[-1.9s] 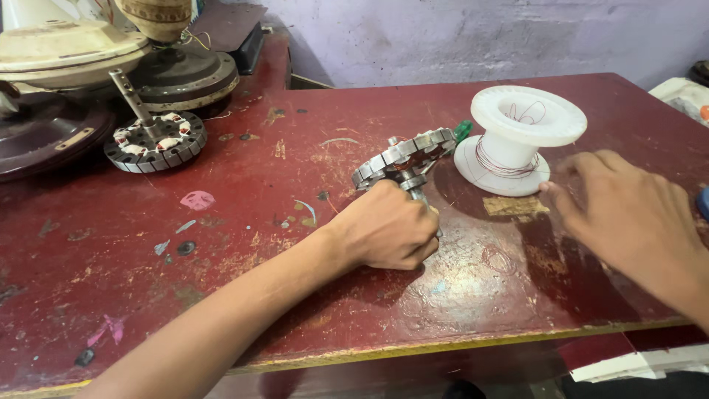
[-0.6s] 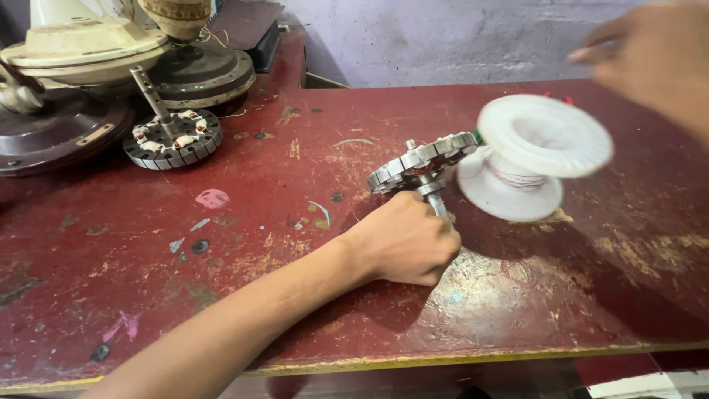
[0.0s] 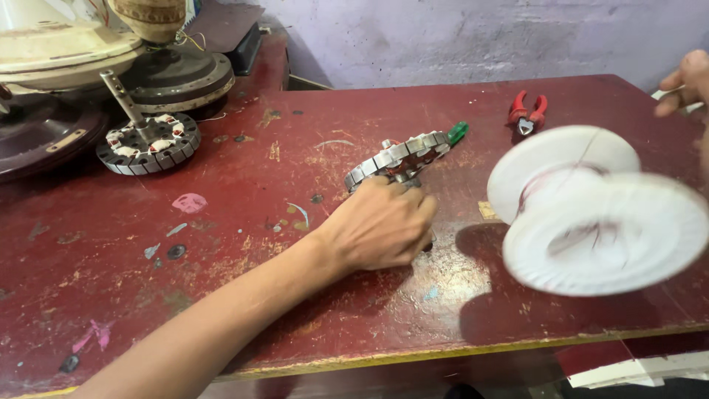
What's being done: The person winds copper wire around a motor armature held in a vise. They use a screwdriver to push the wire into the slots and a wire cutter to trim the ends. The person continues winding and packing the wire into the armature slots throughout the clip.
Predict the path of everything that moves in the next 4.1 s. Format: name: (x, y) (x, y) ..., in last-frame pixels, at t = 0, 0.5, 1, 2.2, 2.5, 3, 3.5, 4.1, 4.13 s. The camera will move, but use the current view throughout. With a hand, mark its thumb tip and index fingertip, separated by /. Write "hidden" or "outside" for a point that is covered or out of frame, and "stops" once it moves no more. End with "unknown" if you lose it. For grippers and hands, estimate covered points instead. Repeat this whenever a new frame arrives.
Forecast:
white plastic wire spool: (587, 211) (516, 199) (501, 201) (490, 170) (527, 148) (536, 168) (541, 169) (543, 169) (539, 182)
left hand: (429, 230)/(405, 218) (475, 233)/(453, 203) (454, 266)/(475, 248) (465, 252)/(454, 239) (459, 262)/(438, 243) (466, 261)/(461, 184) (467, 260)/(456, 261) (453, 192)/(411, 222) (450, 200)/(411, 226)
right hand: (680, 64)/(659, 96) (633, 79)/(641, 86) (629, 142)/(694, 67) (522, 194)/(521, 149) (567, 171)/(576, 141) (575, 188)/(581, 154) (568, 189)/(582, 158) (585, 209)/(624, 148) (591, 205)/(631, 151)

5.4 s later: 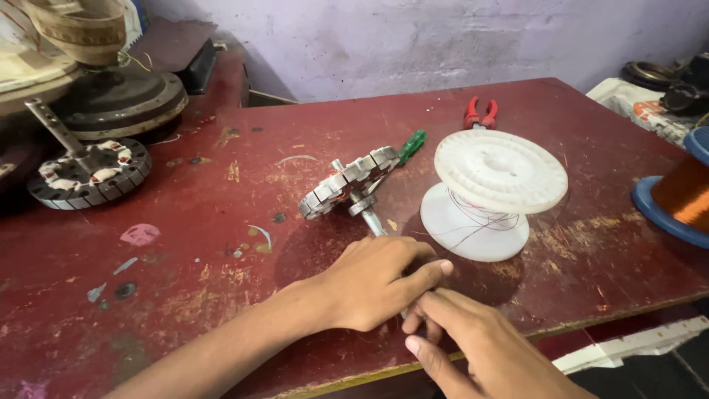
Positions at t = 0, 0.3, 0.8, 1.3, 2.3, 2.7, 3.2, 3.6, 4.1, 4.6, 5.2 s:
white plastic wire spool: (490, 194) (490, 194) (490, 194) (490, 194) (490, 194) (485, 184) (503, 157) (542, 145) (556, 128) (569, 135) (569, 135)
slotted motor armature with steel shaft: (350, 185) (350, 185) (350, 185) (350, 185) (367, 174) (371, 173) (371, 173) (341, 189) stops
left hand: (437, 265)/(419, 281) (415, 232)/(401, 247) (411, 228)/(402, 231) (423, 259)/(400, 250) (340, 179)/(323, 194) (330, 196)/(314, 207) (343, 212)/(331, 221) (283, 164)/(273, 202) (151, 86)/(120, 121) (397, 197)/(401, 120) (404, 242)/(379, 238)
right hand: (414, 343)/(417, 329) (495, 260)/(483, 244) (467, 223)/(474, 212) (464, 233)/(475, 207) (604, 239)/(635, 230) (477, 200)/(490, 155) (493, 126)/(516, 116) (530, 91)/(570, 94) (515, 106)/(521, 97) (377, 223)/(388, 228) (558, 263)/(570, 274)

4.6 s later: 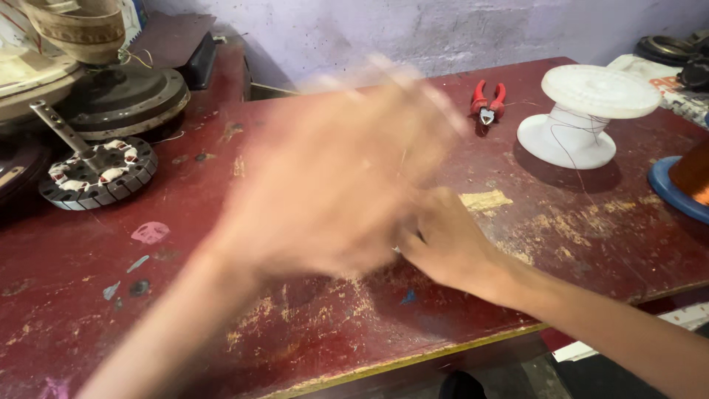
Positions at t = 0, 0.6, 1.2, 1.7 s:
slotted motor armature with steel shaft: (346, 182) (346, 182) (346, 182) (376, 165)
left hand: (403, 188)/(406, 109) (412, 232)/(386, 228) (441, 299)/(421, 274) (491, 327)/(489, 274)
right hand: (383, 214)/(395, 218) (568, 248)/(581, 259) (385, 195)/(381, 135) (414, 154)/(410, 136)

